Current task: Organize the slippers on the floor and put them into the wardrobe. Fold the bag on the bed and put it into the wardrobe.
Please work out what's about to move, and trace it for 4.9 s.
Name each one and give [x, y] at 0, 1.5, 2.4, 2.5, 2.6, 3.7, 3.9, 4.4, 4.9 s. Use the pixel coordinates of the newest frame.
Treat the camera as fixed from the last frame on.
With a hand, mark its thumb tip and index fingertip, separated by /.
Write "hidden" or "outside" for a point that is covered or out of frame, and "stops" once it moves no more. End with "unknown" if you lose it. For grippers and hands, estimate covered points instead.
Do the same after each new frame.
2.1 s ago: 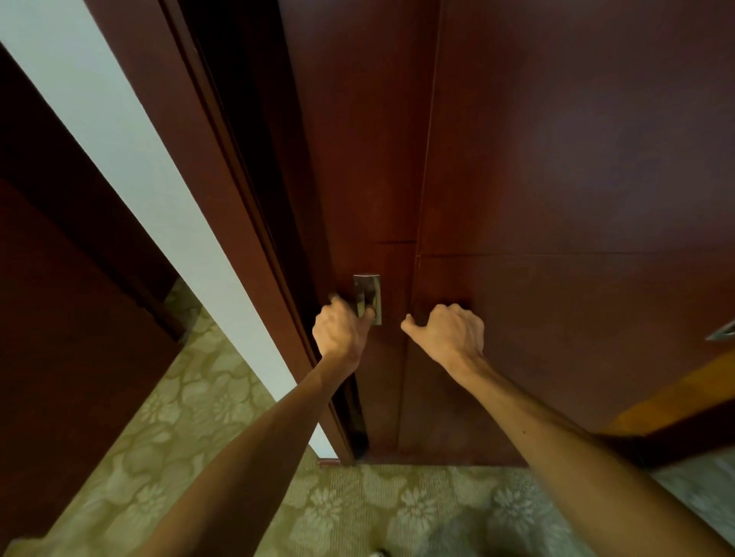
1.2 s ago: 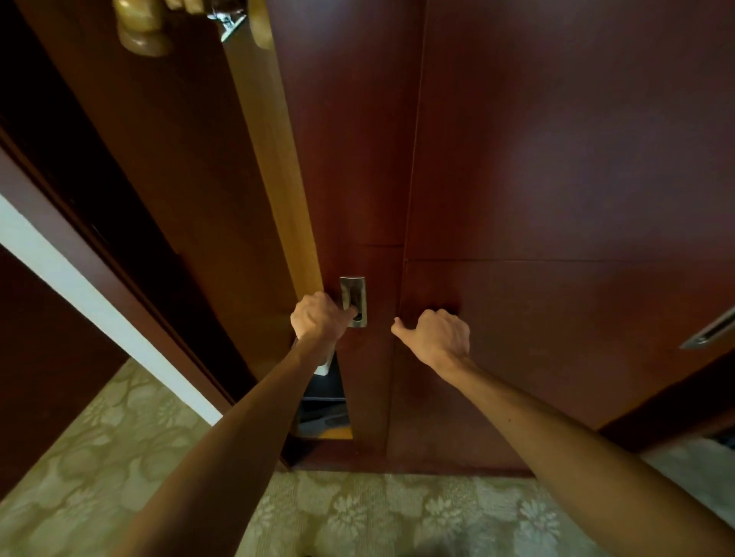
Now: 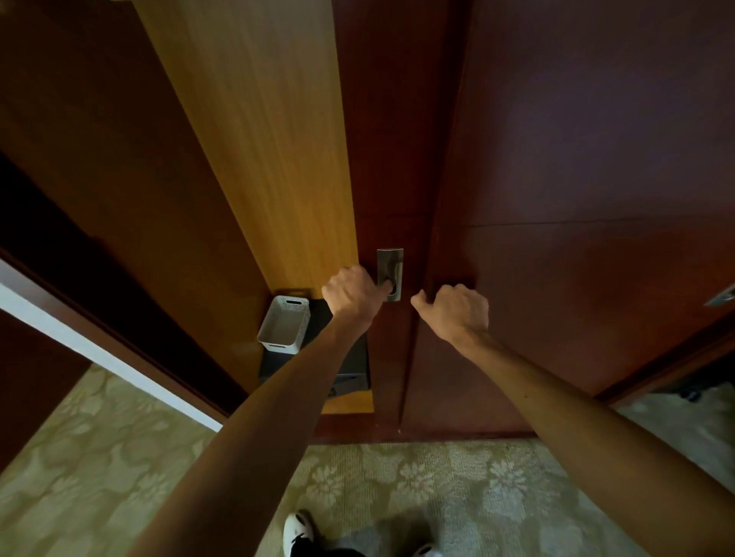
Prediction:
left hand: [389, 280]/[363, 293] outside outside unknown
right hand: [421, 289]/[442, 322] outside unknown

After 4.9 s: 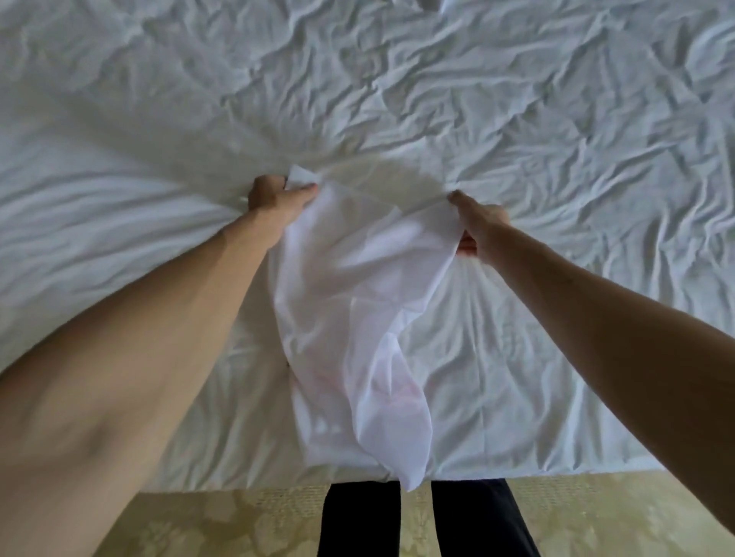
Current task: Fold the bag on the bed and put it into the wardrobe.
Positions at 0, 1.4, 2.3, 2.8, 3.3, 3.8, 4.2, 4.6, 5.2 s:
white mesh laundry bag with pink zipper: [358, 316] [430, 60] [400, 176] [417, 215] [408, 159] [394, 140] [396, 135] [393, 120] [453, 125]
left hand: [322, 189]/[312, 196] [287, 197]/[276, 199] [316, 285]/[309, 316] [322, 341]/[326, 361] [281, 176]/[280, 184] [254, 85]/[280, 110] [279, 101]/[273, 143] [281, 98]/[279, 119] [494, 35]/[489, 61]
right hand: [446, 198]/[451, 218] [622, 118]/[606, 160] [524, 244]/[521, 277] [566, 291]/[555, 316] [568, 77]/[553, 106] [493, 25]/[476, 66] [322, 203]/[334, 159] [309, 184]/[316, 189] [514, 141]/[512, 162]

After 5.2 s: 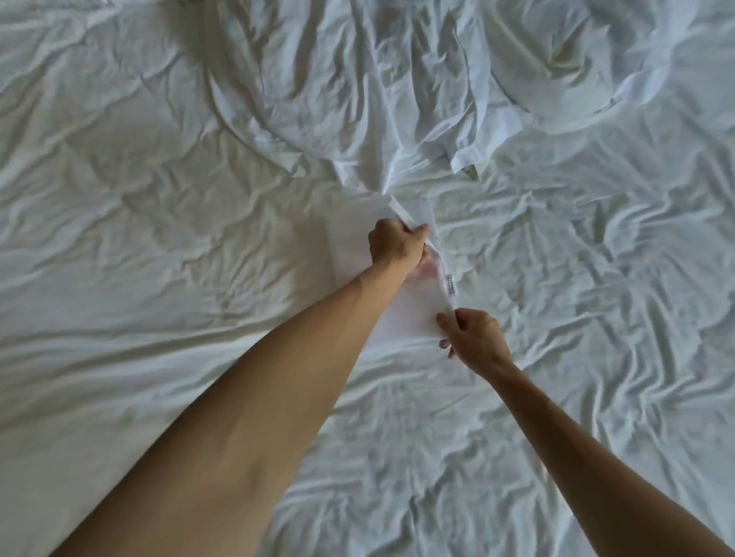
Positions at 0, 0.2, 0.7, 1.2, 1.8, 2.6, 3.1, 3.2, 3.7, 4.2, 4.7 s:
white mesh laundry bag with pink zipper: [396, 287] [397, 288] [391, 283] [399, 315] [395, 331] [256, 488] hidden hidden hidden hidden hidden
left hand: [424, 226]/[421, 245] [414, 226]/[400, 230] [354, 241]/[345, 250] [330, 315]/[343, 303] [362, 331]/[336, 349] outside unknown
right hand: [447, 314]/[445, 335] [447, 299]/[460, 314] [402, 223]/[410, 233] [443, 292]/[438, 285] [432, 323]/[462, 320] [274, 504]/[323, 518] unknown

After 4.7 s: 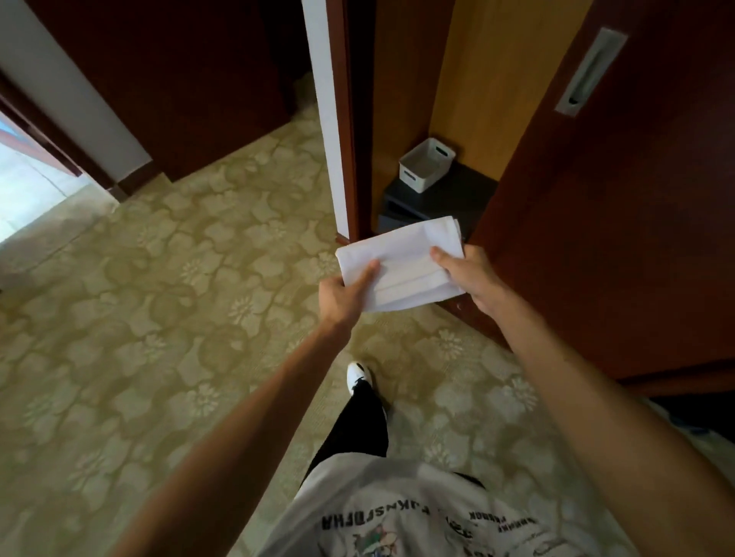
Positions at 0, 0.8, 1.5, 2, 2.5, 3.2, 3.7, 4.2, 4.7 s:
dark red sliding wardrobe door: [563, 132] [563, 132] [563, 132] [563, 132] [563, 132] [563, 132] [563, 132] outside outside
white mesh laundry bag with pink zipper: [402, 266] [420, 148] [429, 145] [428, 149] stops
left hand: [379, 264]/[372, 282] [410, 162]/[409, 173] [420, 156]/[414, 169] unknown
right hand: [429, 247]/[432, 253] [432, 148]/[438, 152] [436, 140]/[442, 141] unknown

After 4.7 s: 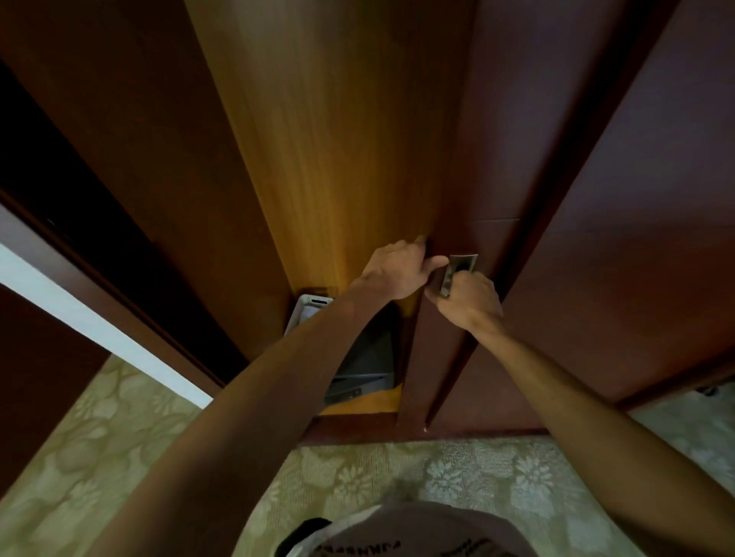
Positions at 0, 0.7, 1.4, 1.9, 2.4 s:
dark red sliding wardrobe door: [488, 195] [436, 209] [347, 221] [313, 227] [309, 230]
left hand: [444, 253]/[420, 248] [342, 258]/[327, 245] [208, 249]/[189, 266] [174, 226]/[164, 238] [173, 226]/[165, 240]
right hand: [428, 286]/[445, 297] [343, 300]/[358, 307] [237, 306]/[252, 305] [176, 310]/[194, 314] [166, 306]/[194, 312]

